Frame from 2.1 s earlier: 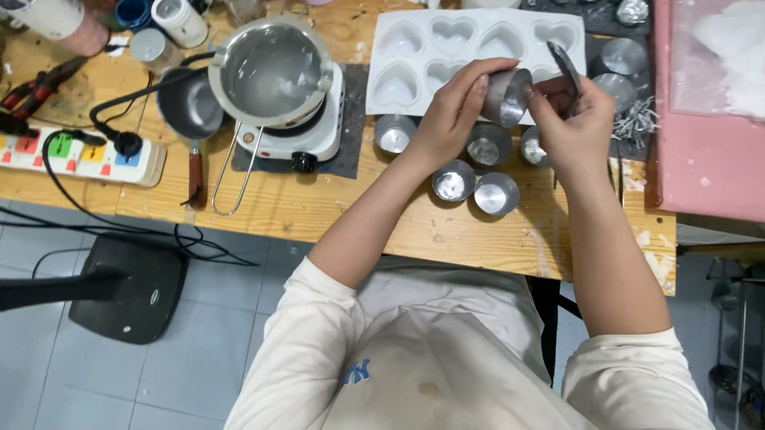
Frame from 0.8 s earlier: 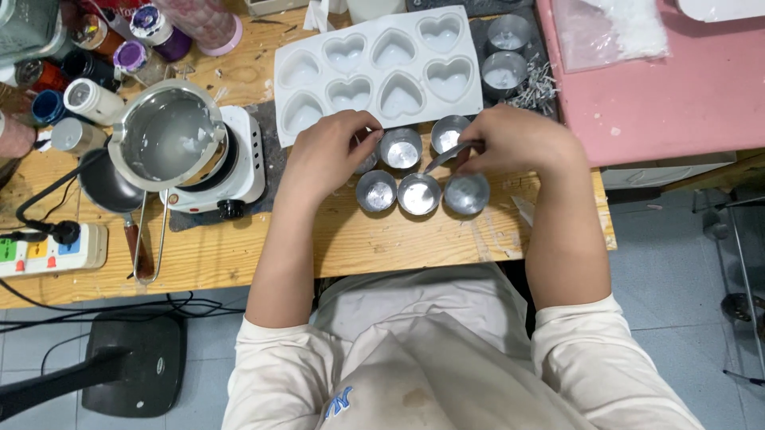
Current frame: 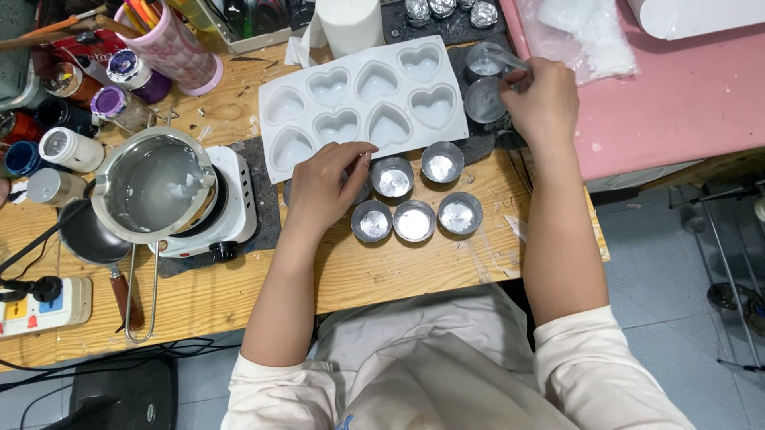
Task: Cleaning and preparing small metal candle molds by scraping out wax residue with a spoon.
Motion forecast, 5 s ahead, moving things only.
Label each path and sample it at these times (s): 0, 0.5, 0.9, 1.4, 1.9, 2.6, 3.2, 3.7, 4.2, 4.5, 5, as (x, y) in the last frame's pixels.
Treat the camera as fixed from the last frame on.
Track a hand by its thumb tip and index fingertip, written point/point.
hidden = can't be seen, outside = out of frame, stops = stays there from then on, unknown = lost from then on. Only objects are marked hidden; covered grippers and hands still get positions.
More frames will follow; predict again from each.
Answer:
small metal candle mold cup: (486, 100) (381, 149) (318, 145) (285, 149) (270, 144) (297, 157) (289, 154) (301, 159) (291, 155) (290, 157) (306, 161)
metal spoon: (509, 60) (432, 102) (407, 107) (343, 147) (282, 134) hidden hidden (306, 137) (298, 136) (305, 137) (315, 139)
left hand: (368, 157)/(372, 150) (391, 175)/(360, 110) (311, 154)/(321, 114) (259, 131)/(295, 119) (247, 130)/(283, 117) (279, 125)/(308, 126) (274, 132)/(303, 131) (282, 130)/(313, 140) (274, 133)/(306, 133) (274, 138)/(303, 136) (290, 133)/(318, 142)
right hand: (506, 82)/(516, 83) (410, 129)/(412, 122) (412, 126)/(417, 105) (360, 145)/(354, 135) (316, 129)/(295, 111) (316, 130)/(311, 125) (320, 139)/(319, 136) (330, 131)/(326, 129) (331, 133)/(332, 129) (328, 141)/(331, 139) (344, 141)/(339, 136)

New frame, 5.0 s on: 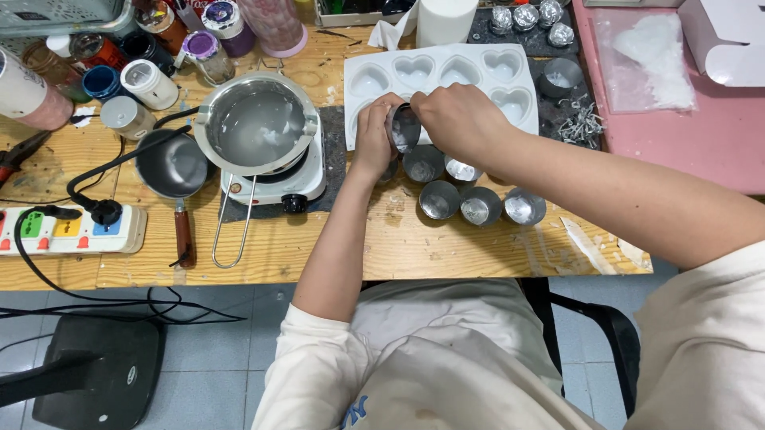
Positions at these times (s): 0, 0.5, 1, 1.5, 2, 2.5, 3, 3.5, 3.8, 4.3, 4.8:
small metal candle mold cup: (404, 127) (408, 127) (404, 124) (406, 127) (401, 120) (398, 130) (404, 144) (408, 143) (413, 144) (418, 143) (420, 147)
metal spoon: (410, 111) (413, 115) (411, 114) (410, 115) (408, 115) (412, 128) (423, 142) (427, 143) (431, 147) (434, 150) (436, 151)
left hand: (383, 102)/(406, 116) (388, 103)/(410, 117) (379, 103)/(404, 108) (388, 103)/(412, 121) (379, 100)/(401, 102) (370, 125)/(398, 101) (383, 153)/(400, 114) (390, 151)/(407, 114) (393, 151)/(413, 117) (421, 169)/(421, 120) (425, 174)/(422, 121)
right hand: (437, 117)/(432, 111) (431, 111)/(433, 109) (422, 116)/(432, 121) (433, 125)/(432, 122) (408, 114)/(428, 127) (443, 137)/(421, 81) (432, 149)/(424, 89) (438, 148)/(435, 90) (446, 146)/(438, 88) (447, 151)/(440, 95) (450, 150)/(437, 101)

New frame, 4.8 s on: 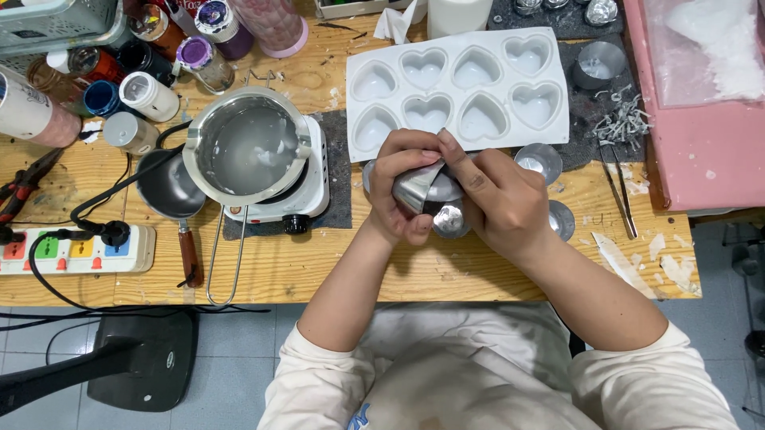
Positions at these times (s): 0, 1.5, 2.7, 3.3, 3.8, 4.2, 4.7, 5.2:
small metal candle mold cup: (426, 186) (436, 212) (450, 235) (450, 232) (447, 236) (450, 237) (442, 215) (409, 157)
metal spoon: (446, 186) (459, 217) hidden hidden hidden hidden (472, 220) (493, 179)
left hand: (432, 219)/(428, 154) (446, 249)/(450, 195) (465, 266)/(486, 237) (468, 260)/(487, 230) (463, 265)/(485, 232) (465, 266)/(482, 231) (450, 250)/(442, 195) (361, 162)/(404, 128)
right hand: (464, 179)/(444, 134) (467, 204)/(457, 172) (455, 216)/(449, 184) (456, 214)/(445, 179) (452, 222)/(448, 186) (450, 229)/(450, 182) (445, 211)/(453, 158) (520, 180)/(509, 165)

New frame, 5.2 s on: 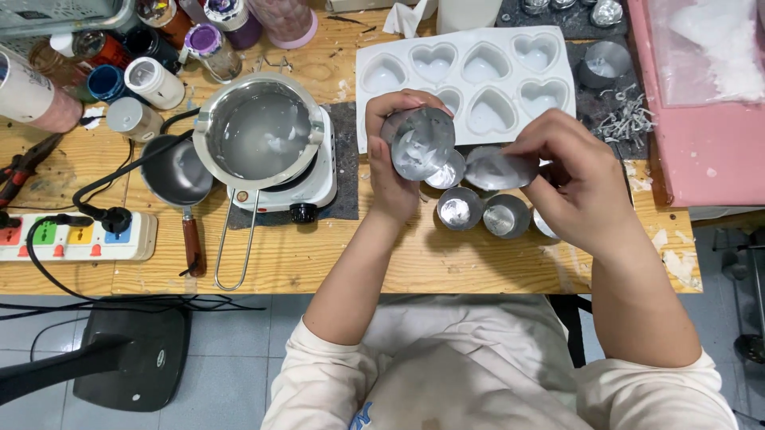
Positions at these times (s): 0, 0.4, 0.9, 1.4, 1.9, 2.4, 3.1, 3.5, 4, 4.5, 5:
small metal candle mold cup: (421, 142) (419, 139) (420, 140) (425, 135) (421, 125) (411, 128) (399, 126) (399, 129) (401, 124) (386, 126) (378, 146)
metal spoon: (502, 167) (498, 154) (442, 121) (429, 119) (436, 112) (419, 128) (408, 129) (404, 126) (410, 119) (392, 128) (390, 158)
left hand: (374, 145)/(416, 113) (380, 132)/(422, 104) (375, 129)/(413, 103) (387, 108)/(427, 104) (376, 109)/(421, 94) (373, 124)/(406, 97) (363, 134)/(384, 97) (360, 112)/(394, 102) (365, 120)/(398, 99) (348, 122)/(375, 99) (338, 154)/(367, 116)
right hand: (529, 169)/(519, 152) (518, 159)/(521, 144) (491, 143)/(479, 129) (477, 131)/(467, 117) (493, 130)/(481, 110) (468, 159)/(461, 131) (456, 154)/(451, 124) (441, 148)/(439, 132) (424, 128)/(437, 133) (436, 151)/(414, 104) (425, 170)/(392, 118)

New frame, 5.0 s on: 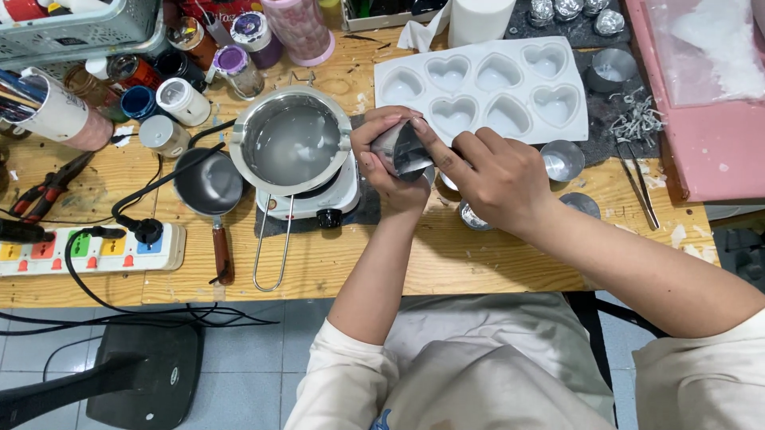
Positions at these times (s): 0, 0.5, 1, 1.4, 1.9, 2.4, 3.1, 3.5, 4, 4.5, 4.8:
small metal candle mold cup: (403, 148) (409, 144) (409, 138) (405, 138) (419, 133) (431, 138) (430, 133) (428, 138) (439, 142) (450, 142) (449, 141)
metal spoon: (415, 158) (426, 157) (419, 131) (422, 129) (425, 128) hidden hidden hidden (443, 145) (453, 141) (449, 138)
left hand: (367, 155)/(392, 121) (373, 146)/(402, 117) (374, 140)/(398, 113) (378, 137)/(403, 114) (387, 127)/(415, 110) (418, 110)/(449, 122) (404, 116)/(433, 109) (412, 113)/(439, 122) (421, 113)/(445, 129) (428, 112)/(453, 124) (427, 114)/(451, 127)
right hand: (446, 170)/(418, 120) (455, 148)/(454, 134) (459, 148)/(457, 123) (446, 143)/(448, 135) (455, 145)/(453, 139) (468, 142)/(466, 134) (465, 139)/(469, 134) (459, 138)/(459, 131) (472, 152)/(466, 143) (462, 144)/(470, 144) (446, 146)/(472, 155)

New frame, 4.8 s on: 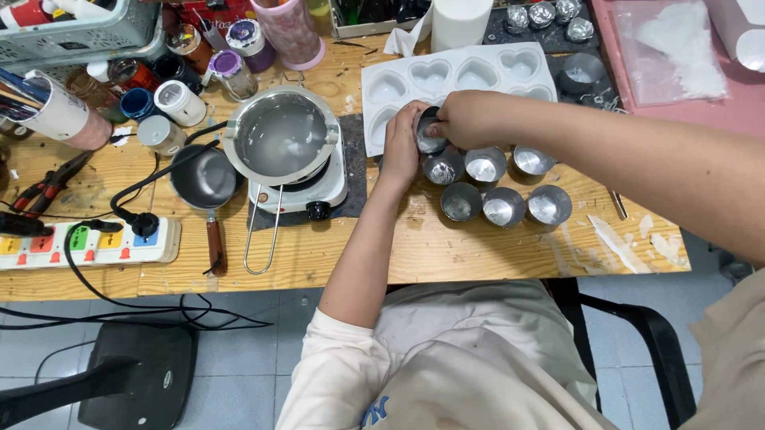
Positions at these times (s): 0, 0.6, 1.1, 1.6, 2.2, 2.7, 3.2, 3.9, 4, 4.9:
small metal candle mold cup: (430, 130) (420, 123) (435, 133) (438, 135) (436, 133) (433, 131) (435, 136) (439, 142) (443, 149) (464, 175)
metal spoon: (430, 127) (424, 99) (306, 100) (316, 109) (387, 125) (463, 159) (471, 164) (475, 165) (478, 169) (494, 200)
left hand: (410, 104)/(432, 117) (394, 107)/(421, 114) (405, 101)/(428, 123) (422, 99)/(433, 111) (410, 105)/(427, 111) (407, 101)/(443, 108) (408, 106)/(445, 115) (408, 112)/(443, 122) (412, 119)/(445, 123) (463, 175)/(501, 157)
right hand: (428, 134)/(452, 143) (424, 96)/(453, 119) (313, 115)/(342, 85) (327, 114)/(335, 80) (413, 129)/(362, 57) (480, 152)/(464, 97) (483, 157)/(468, 99) (490, 156)/(490, 123) (478, 161)/(482, 125) (480, 168)/(479, 147)

